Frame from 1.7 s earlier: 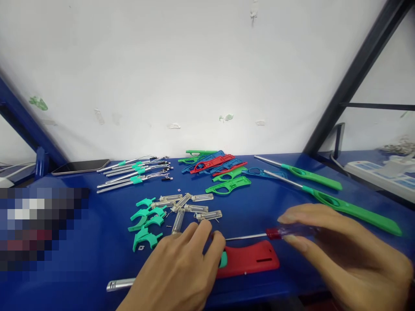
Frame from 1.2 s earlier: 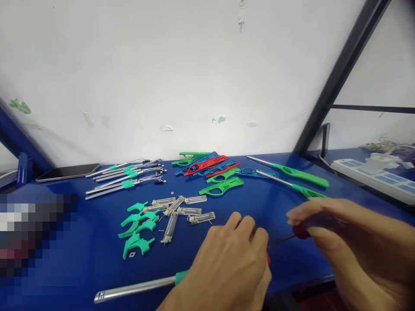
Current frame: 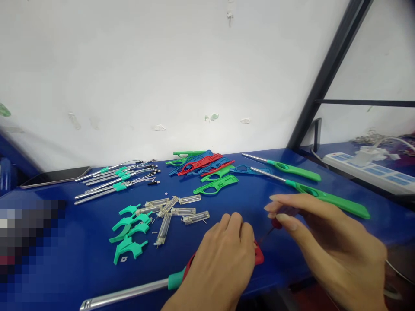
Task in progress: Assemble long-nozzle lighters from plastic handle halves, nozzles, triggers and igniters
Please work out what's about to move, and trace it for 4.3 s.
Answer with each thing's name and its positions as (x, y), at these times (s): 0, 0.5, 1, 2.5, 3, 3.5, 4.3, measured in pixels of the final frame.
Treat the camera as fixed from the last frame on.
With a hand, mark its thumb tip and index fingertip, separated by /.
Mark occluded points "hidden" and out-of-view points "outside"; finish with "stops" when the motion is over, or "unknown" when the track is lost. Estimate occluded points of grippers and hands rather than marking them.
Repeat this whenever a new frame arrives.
screwdriver with red and purple handle: (276, 223) (316, 224) (320, 224) hidden hidden (316, 227) (275, 227)
red long-nozzle lighter: (190, 267) (235, 257) (235, 257) (235, 257) (235, 257) (198, 265) (189, 271)
left hand: (232, 247)/(247, 245) (245, 237)/(258, 239) (246, 235)/(262, 236) (255, 241)/(269, 246) (256, 239)/(266, 243) (256, 244)/(276, 232) (241, 265)/(245, 240)
right hand: (277, 216)/(274, 202) (332, 216)/(320, 213) (343, 214)/(348, 209) unknown

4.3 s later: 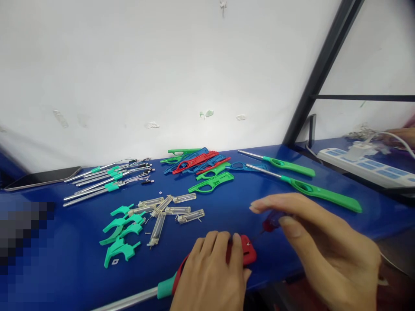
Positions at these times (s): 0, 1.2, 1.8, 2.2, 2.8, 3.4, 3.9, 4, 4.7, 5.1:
screwdriver with red and purple handle: (269, 225) (233, 222) (235, 226) (238, 222) (234, 227) (235, 225) (234, 225) (233, 227) (235, 223) (239, 221)
red long-nozzle lighter: (183, 271) (205, 257) stops
left hand: (236, 262)/(240, 237) (215, 259)/(222, 240) (216, 259)/(222, 238) (217, 259)/(222, 242) (217, 258)/(224, 239) (217, 261)/(222, 239) (217, 259)/(221, 237) (217, 259)/(222, 240) (219, 262)/(224, 242) (217, 258)/(223, 239)
right hand: (274, 217)/(261, 205) (239, 209)/(220, 204) (240, 215)/(228, 210) (233, 220)/(226, 209) (237, 222)/(228, 217) (237, 221)/(225, 211) (238, 213)/(218, 204) (236, 216)/(218, 209) (235, 219)/(221, 210) (233, 217)/(228, 202)

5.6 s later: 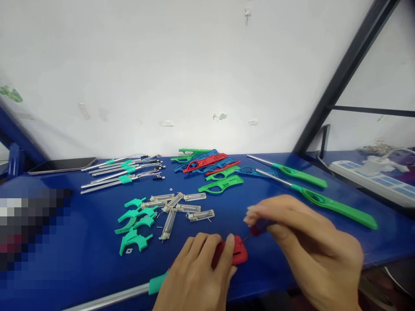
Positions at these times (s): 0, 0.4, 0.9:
screwdriver with red and purple handle: (257, 229) (260, 220) (256, 224)
right hand: (259, 220)/(247, 214) (253, 218)/(256, 207) (260, 213)/(244, 204)

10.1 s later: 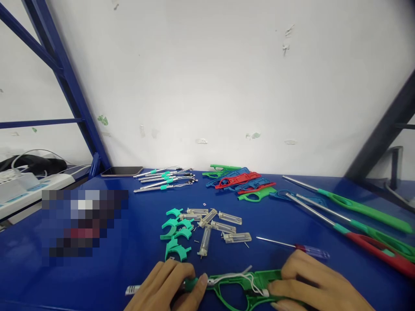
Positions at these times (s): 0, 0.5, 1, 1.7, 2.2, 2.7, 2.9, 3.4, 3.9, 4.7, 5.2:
metal nozzle with teal collar and wires: hidden hidden (204, 283) (157, 288) (206, 281) (195, 285) (192, 286) (189, 284) (190, 284) (190, 283) (204, 281)
teal plastic trigger: (178, 251) (178, 251) (178, 251) (178, 251) (178, 251) (178, 251) (178, 251) (178, 251) (179, 251) (191, 251) (226, 276)
clear plastic lighter tank: (206, 240) (206, 240) (206, 240) (206, 240) (205, 235) (206, 231) (208, 238) (211, 240) stops

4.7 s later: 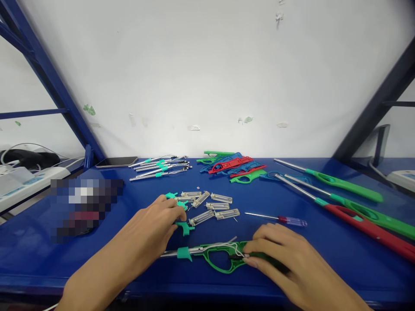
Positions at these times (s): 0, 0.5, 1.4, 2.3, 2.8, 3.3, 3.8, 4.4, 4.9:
metal nozzle with teal collar and wires: (184, 253) (196, 251) (159, 255) (160, 254) (161, 253) (162, 252) (166, 252) (185, 252) (186, 251)
teal plastic trigger: (184, 227) (212, 243) (230, 256) (231, 256) stops
left hand: (172, 222)/(181, 227) (192, 234)/(205, 243) (207, 249)/(225, 253) (205, 247)/(226, 250) (199, 244)/(228, 245) (201, 244)/(229, 246) (212, 261)/(228, 246) (223, 282)/(233, 260) (226, 276)/(231, 254)

